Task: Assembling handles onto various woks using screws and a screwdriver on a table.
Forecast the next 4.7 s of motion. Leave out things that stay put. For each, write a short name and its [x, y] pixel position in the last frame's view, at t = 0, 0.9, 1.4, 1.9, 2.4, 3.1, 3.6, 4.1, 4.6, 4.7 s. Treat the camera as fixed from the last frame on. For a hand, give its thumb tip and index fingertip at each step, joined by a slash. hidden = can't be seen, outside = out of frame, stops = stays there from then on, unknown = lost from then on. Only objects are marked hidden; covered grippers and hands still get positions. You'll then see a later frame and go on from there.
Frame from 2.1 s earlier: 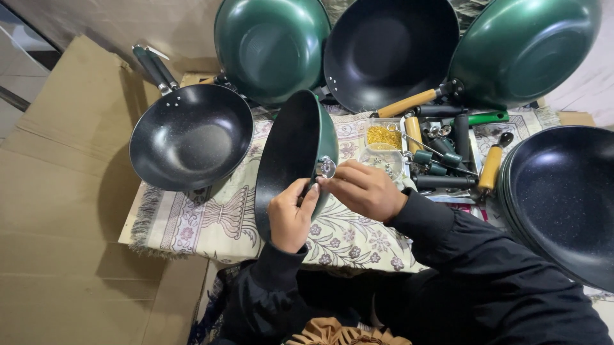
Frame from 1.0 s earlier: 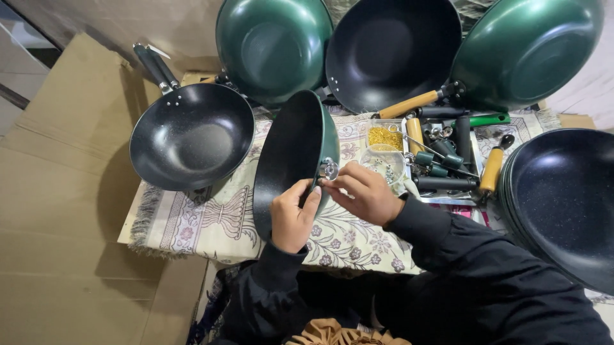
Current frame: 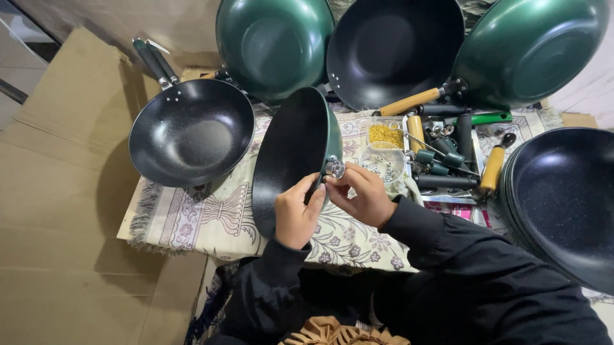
green wok with black interior and metal handle bracket: [296, 161] [294, 163] [305, 162] [312, 165] [311, 165] [310, 165] [311, 167] [315, 168] [331, 191] [329, 191]
small round clear plastic tub of screws: [384, 165] [384, 165] [384, 165] [384, 165] [394, 185] [366, 142] [345, 111] stops
left hand: [321, 182]/[324, 175] [319, 180]/[322, 177] [347, 179]/[347, 169] [376, 178]/[375, 156] [377, 177]/[372, 156] [373, 181]/[370, 158] [374, 177]/[369, 155] [380, 184]/[380, 172] [324, 148]/[325, 120] [318, 151]/[316, 123]
right hand: [327, 183]/[334, 184] [327, 179]/[334, 177] [347, 152]/[359, 138] [375, 137]/[384, 120] [396, 151]/[396, 143] [367, 147]/[367, 142] [369, 157]/[365, 156] [381, 165]/[376, 161] [379, 150]/[378, 141] [374, 147]/[373, 137]

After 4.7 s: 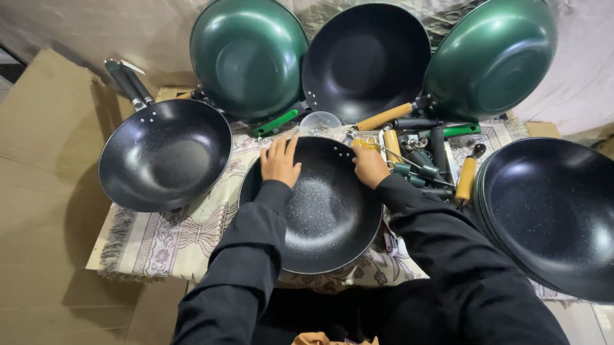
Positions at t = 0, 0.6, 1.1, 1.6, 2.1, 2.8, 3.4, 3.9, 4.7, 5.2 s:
left hand: [298, 165]/[295, 137] [286, 171]/[285, 145] [272, 176]/[268, 152] [265, 180]/[264, 153] [338, 164]/[336, 151] [388, 186]/[383, 184] [389, 186]/[385, 184] [388, 189]/[387, 190] [382, 191]/[379, 191] [381, 187]/[382, 184]
right hand: [353, 159]/[352, 149] [362, 182]/[365, 159] [350, 167]/[350, 144] [355, 160]/[348, 140] [404, 159]/[407, 159] [388, 205]/[392, 202] [403, 221]/[406, 210] [394, 218]/[393, 206] [392, 208]/[395, 205] [382, 196]/[384, 192]

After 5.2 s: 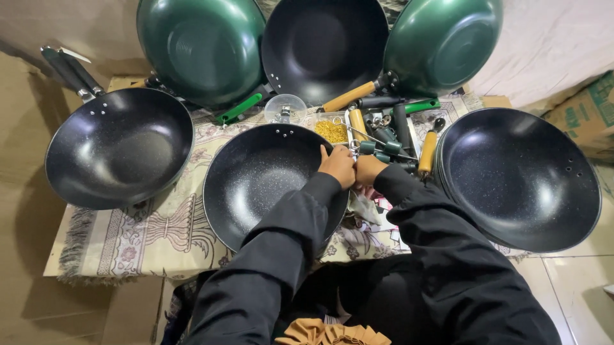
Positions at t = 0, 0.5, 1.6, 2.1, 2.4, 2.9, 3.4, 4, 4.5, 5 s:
green wok with black interior and metal handle bracket: [276, 191] [276, 191] [276, 191] [276, 191] [276, 191] [276, 191] [283, 193] [286, 195] [289, 201] [289, 201]
screwdriver with red and white striped handle: hidden hidden hidden [359, 158] [347, 142] [294, 141] [291, 152] [288, 168] [283, 170] [280, 171]
left hand: [352, 168]/[353, 166] [350, 160]/[350, 154] [348, 154]/[350, 130] [355, 164]/[350, 133] [355, 164]/[341, 129] [304, 170]/[289, 152] [257, 157]/[250, 138] [265, 166]/[248, 147] [285, 177]/[280, 165] [287, 180]/[277, 168]
right hand: [354, 177]/[356, 173] [353, 164]/[357, 164] [345, 157]/[355, 163] [363, 131]/[366, 131] [353, 111]/[355, 113] [282, 165]/[287, 147] [284, 166]/[288, 161] [287, 184]/[290, 180] [283, 184]/[286, 185] [280, 183]/[282, 187]

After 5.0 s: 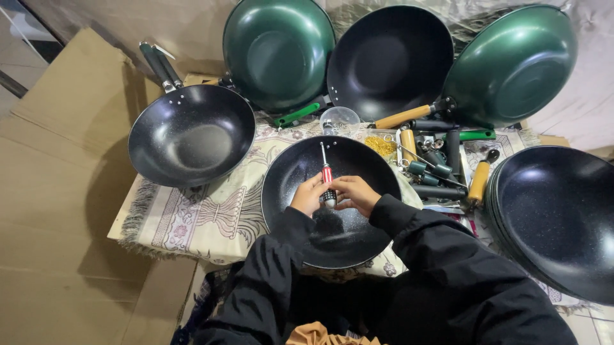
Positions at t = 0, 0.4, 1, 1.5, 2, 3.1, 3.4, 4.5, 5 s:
left hand: [332, 182]/[323, 171] [331, 184]/[322, 171] [333, 187]/[323, 171] [333, 187]/[322, 171] [333, 188]/[321, 172] [337, 193]/[323, 174] stops

